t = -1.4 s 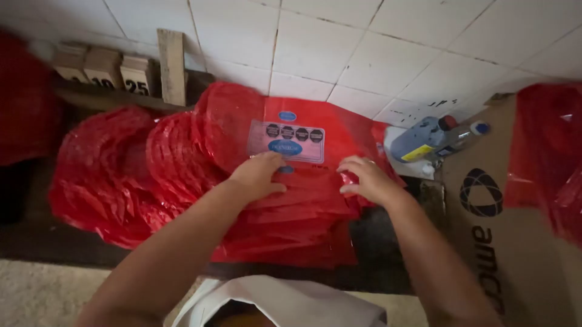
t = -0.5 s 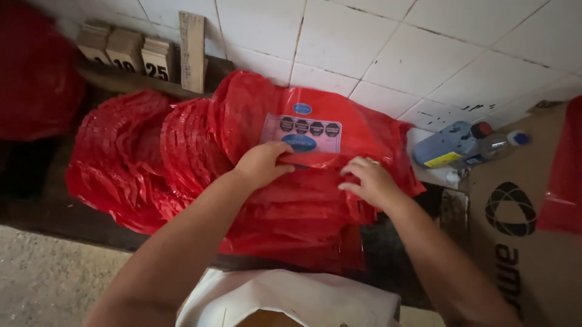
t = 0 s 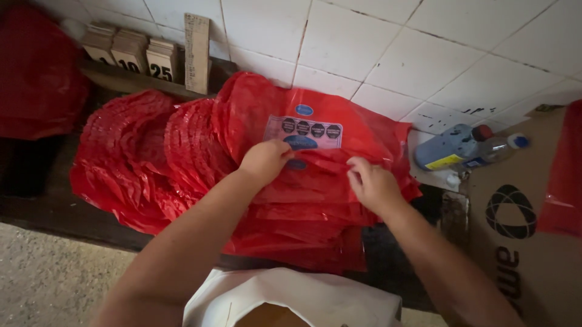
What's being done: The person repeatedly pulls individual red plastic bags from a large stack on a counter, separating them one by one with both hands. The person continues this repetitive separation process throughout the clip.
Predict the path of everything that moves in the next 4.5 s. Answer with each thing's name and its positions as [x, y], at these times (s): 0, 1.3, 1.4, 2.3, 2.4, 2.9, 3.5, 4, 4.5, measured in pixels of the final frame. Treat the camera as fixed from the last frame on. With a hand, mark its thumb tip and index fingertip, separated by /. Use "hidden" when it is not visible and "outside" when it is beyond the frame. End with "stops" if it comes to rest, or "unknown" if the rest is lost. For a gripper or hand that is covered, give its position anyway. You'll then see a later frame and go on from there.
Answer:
left hand: [290, 157]/[289, 153] [300, 171]/[291, 157] [300, 188]/[293, 157] [297, 167]/[290, 159] [303, 188]/[293, 161] [297, 176]/[291, 159] [290, 168]/[291, 154] [289, 190]/[293, 154] [292, 197]/[295, 156]
right hand: [350, 175]/[351, 161] [336, 179]/[336, 173] [342, 171]/[341, 164] [332, 189]/[333, 183] [332, 185]/[335, 182] [329, 185]/[331, 180] [332, 188]/[331, 179] [338, 185]/[342, 168] [335, 183]/[337, 168]

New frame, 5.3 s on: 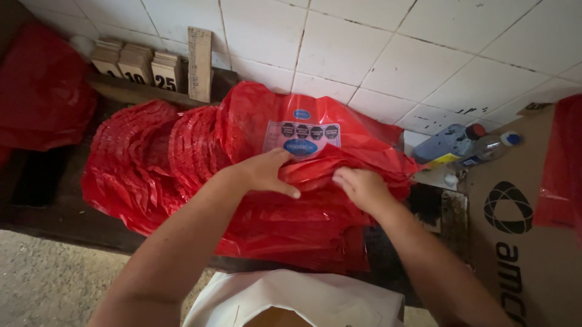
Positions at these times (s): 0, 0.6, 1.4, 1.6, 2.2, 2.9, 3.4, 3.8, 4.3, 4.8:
left hand: [297, 200]/[295, 164] [291, 198]/[295, 161] [292, 194]/[294, 160] [291, 210]/[295, 160] [290, 190]/[293, 155] [290, 187]/[288, 158] [268, 183]/[300, 169] [264, 194]/[280, 176] [267, 176]/[268, 171] [274, 207]/[272, 185]
right hand: [336, 179]/[335, 175] [331, 198]/[331, 176] [328, 187]/[328, 182] [333, 180]/[333, 173] [328, 197]/[325, 179] [332, 177]/[331, 171] [334, 177]/[335, 168] [324, 188]/[323, 185] [326, 196]/[324, 175] [330, 180]/[329, 173]

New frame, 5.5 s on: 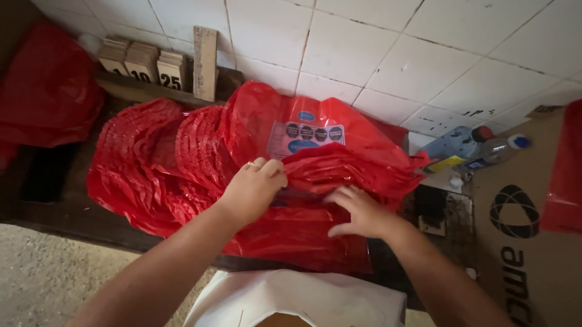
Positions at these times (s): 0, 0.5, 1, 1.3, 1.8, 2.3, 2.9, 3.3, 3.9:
left hand: [279, 186]/[279, 184] [282, 209]/[285, 188] [284, 208]/[287, 168] [286, 213]/[282, 193] [270, 180]/[267, 177] [273, 181]/[276, 180] [280, 195]/[276, 187] [272, 190]/[275, 189] [281, 201]/[277, 185]
right hand: [327, 235]/[327, 204] [332, 194]/[332, 185] [326, 221]/[326, 209] [330, 201]/[330, 199] [324, 205]/[320, 195] [322, 210]/[322, 196] [321, 204]/[323, 191] [326, 187]/[326, 180] [328, 185]/[327, 178]

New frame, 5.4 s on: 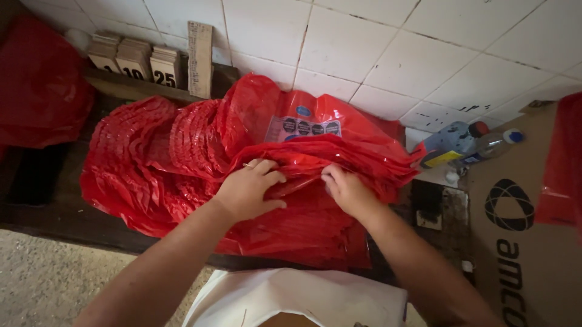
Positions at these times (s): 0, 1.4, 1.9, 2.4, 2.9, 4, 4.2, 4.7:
left hand: [281, 205]/[283, 180] [273, 185]/[275, 177] [278, 201]/[277, 179] [269, 175]/[271, 167] [272, 183]/[273, 177] [271, 185]/[275, 188] [275, 196]/[278, 180] [275, 187]/[276, 181]
right hand: [323, 179]/[322, 171] [318, 188]/[316, 185] [317, 190]/[316, 186] [319, 190]/[316, 185] [317, 188]/[315, 185] [320, 178]/[319, 170] [313, 196]/[310, 185] [314, 184]/[312, 182]

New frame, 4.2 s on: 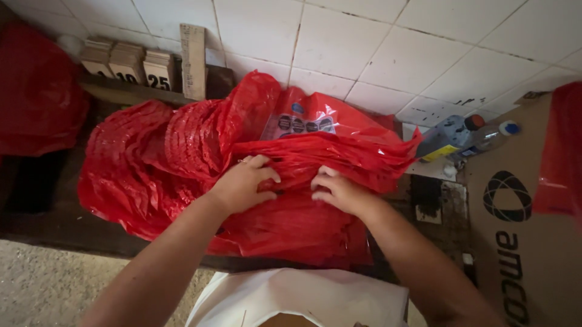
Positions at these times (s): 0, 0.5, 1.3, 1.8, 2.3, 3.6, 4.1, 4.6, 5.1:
left hand: [275, 196]/[278, 180] [274, 187]/[275, 181] [274, 187]/[279, 183] [274, 183]/[278, 176] [271, 179]/[275, 172] [262, 193]/[258, 184] [264, 205]/[262, 185] [263, 191]/[260, 183] [263, 182]/[260, 175]
right hand: [313, 195]/[310, 184] [314, 184]/[311, 181] [320, 176]/[317, 168] [315, 189]/[313, 187] [314, 189]/[314, 185] [313, 180]/[314, 171] [314, 180]/[310, 174] [310, 179]/[305, 177] [308, 181]/[305, 177]

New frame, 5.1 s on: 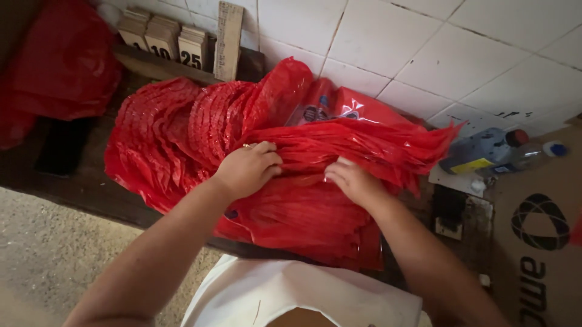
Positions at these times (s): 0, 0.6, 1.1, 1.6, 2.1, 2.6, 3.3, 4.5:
left hand: [282, 171]/[280, 164] [281, 189]/[281, 165] [281, 182]/[281, 162] [282, 173]/[280, 162] [284, 198]/[284, 165] [278, 171]/[278, 163] [283, 174]/[285, 165] [285, 191]/[287, 162]
right hand: [327, 175]/[324, 171] [326, 169]/[323, 162] [316, 192]/[313, 180] [325, 195]/[325, 184] [327, 172]/[326, 166] [321, 175]/[318, 172] [319, 172]/[318, 170] [317, 171]/[314, 167]

